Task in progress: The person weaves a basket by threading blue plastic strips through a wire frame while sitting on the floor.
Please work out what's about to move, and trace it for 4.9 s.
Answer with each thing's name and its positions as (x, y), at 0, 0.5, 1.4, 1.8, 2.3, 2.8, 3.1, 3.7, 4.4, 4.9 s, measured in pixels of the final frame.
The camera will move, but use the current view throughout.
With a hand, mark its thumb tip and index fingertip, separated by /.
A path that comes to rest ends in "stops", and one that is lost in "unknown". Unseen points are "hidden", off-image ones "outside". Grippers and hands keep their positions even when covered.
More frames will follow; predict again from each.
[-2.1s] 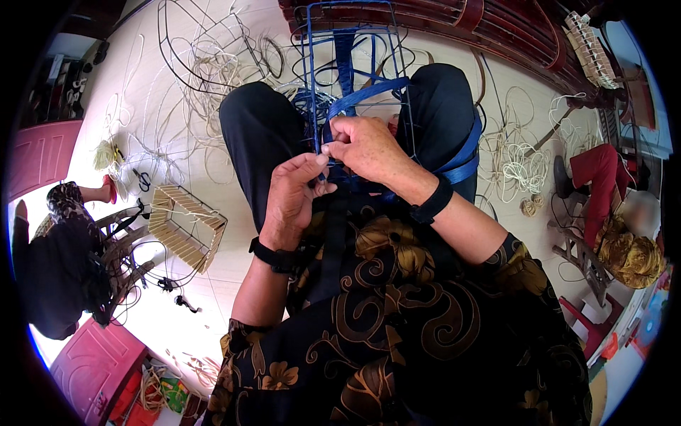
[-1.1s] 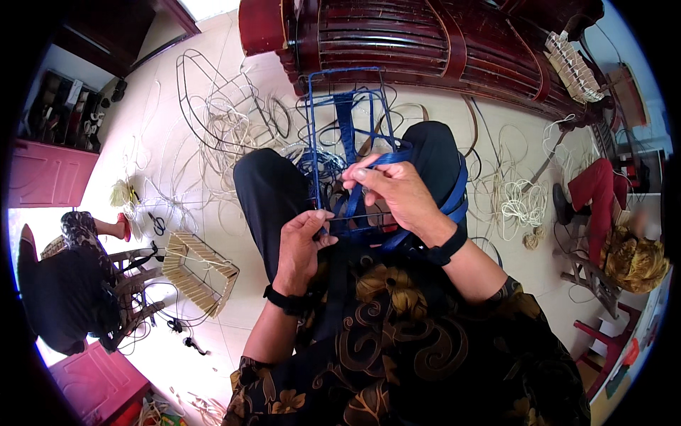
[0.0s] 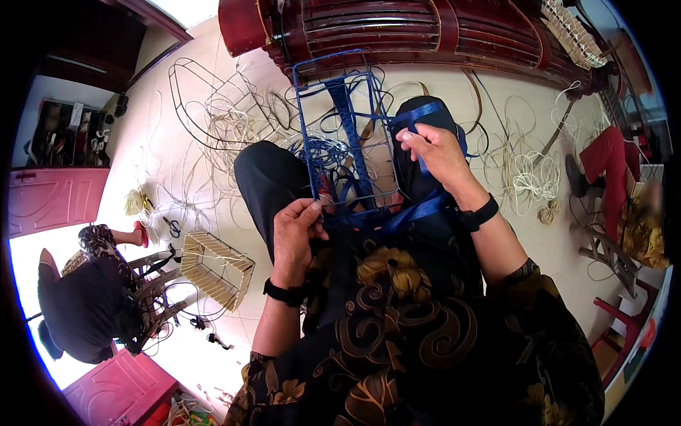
blue wire basket frame: (348, 138) (339, 139) (354, 149) (366, 154) (360, 159) (357, 153) (356, 153) (359, 152) (353, 165) (352, 162)
long blue plastic strip: (417, 115) (399, 128) (378, 189) (383, 210) (377, 217) (377, 214) (438, 184) (451, 169) (451, 175) (441, 168)
left hand: (317, 201)/(324, 204) (291, 198)/(297, 202) (262, 170)/(268, 175) (283, 146)/(286, 150) (251, 172)/(249, 161) (306, 218)/(314, 222) (306, 218)/(310, 229) (300, 206)/(301, 217) (306, 212)/(307, 226) (301, 213)/(306, 203)
right hand: (405, 135)/(401, 142) (381, 155)/(374, 166) (356, 210)/(346, 218) (354, 223)/(346, 223) (349, 228)/(342, 227) (350, 224)/(343, 221) (408, 171)/(401, 160) (427, 162)/(420, 151) (426, 174)/(422, 165) (417, 169)/(412, 158)

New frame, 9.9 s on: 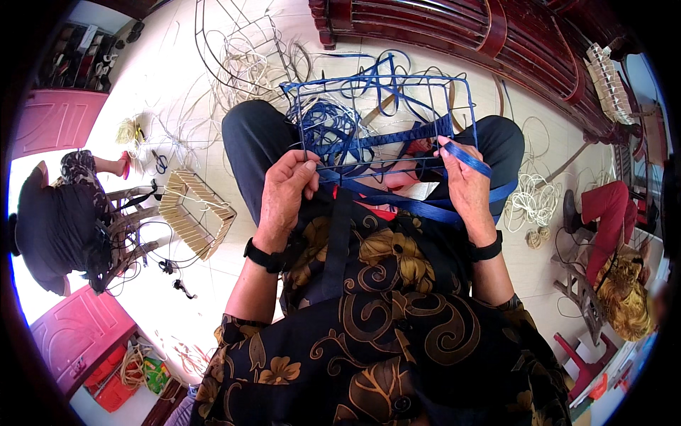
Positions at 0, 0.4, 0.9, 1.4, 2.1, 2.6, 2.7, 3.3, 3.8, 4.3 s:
blue wire basket frame: (378, 129) (379, 129) (381, 127) (396, 115) (407, 91) (388, 85) (387, 84) (390, 87) (380, 94) (382, 91)
long blue plastic strip: (467, 159) (467, 159) (467, 155) (499, 111) (533, 117) (458, 169) (449, 171) (454, 187) (442, 169) (467, 151)
left hand: (312, 162)/(318, 157) (273, 141)/(274, 135) (295, 91)/(296, 78) (305, 100)/(302, 105) (334, 159)/(334, 164) (328, 155)/(330, 165) (328, 161)/(329, 171) (325, 161)/(331, 166) (333, 150)/(338, 155) (326, 151)/(330, 140)
right hand: (445, 152)/(440, 141) (444, 152)/(441, 141) (444, 148)/(439, 137) (471, 104)/(464, 92) (503, 104)/(492, 93) (432, 173)/(422, 171) (428, 183)/(417, 185) (426, 190)/(417, 192) (421, 170)/(414, 170) (450, 152)/(441, 150)

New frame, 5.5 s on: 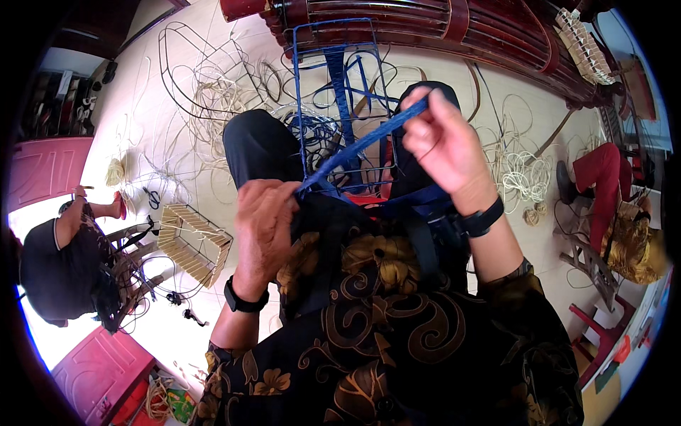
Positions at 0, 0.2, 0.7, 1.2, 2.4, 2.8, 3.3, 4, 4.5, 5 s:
long blue plastic strip: (364, 143) (378, 110) (418, 111) (424, 136) (321, 88) (320, 83) (318, 90) (311, 95) (315, 93) (316, 91)
left hand: (287, 197)/(298, 187) (262, 194)/(274, 177) (293, 212)/(304, 185) (315, 210)/(320, 199) (321, 172)/(313, 172) (329, 174)/(319, 177) (323, 183)/(323, 177) (319, 186)/(313, 184) (318, 183)/(312, 181) (317, 181)/(311, 187)
right hand: (438, 96)/(415, 100) (496, 54)/(477, 49) (547, 43)/(520, 26) (529, 43)/(527, 27) (336, 116)/(339, 110) (319, 155)/(338, 156) (315, 158)/(337, 159) (310, 163)/(325, 163) stops

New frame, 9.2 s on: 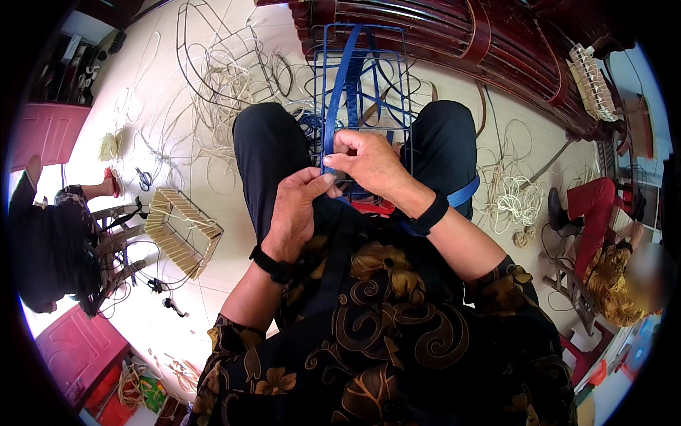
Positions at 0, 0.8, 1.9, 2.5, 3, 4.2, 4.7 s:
blue wire basket frame: (364, 109) (355, 110) (377, 130) (382, 130) (383, 132) (347, 119) (350, 113)
long blue plastic strip: (337, 91) (334, 101) (362, 37) (353, 42) (343, 72) (519, 48) (480, 51)
left hand: (329, 175)/(333, 182) (319, 184)/(320, 192) (281, 235)/(277, 238) (289, 240)/(287, 242) (284, 243)/(284, 244) (258, 210)/(257, 216) (273, 172)/(265, 188)
right hand: (327, 158)/(343, 160) (353, 60)/(343, 61) outside outside outside (558, 64)/(557, 58) unknown

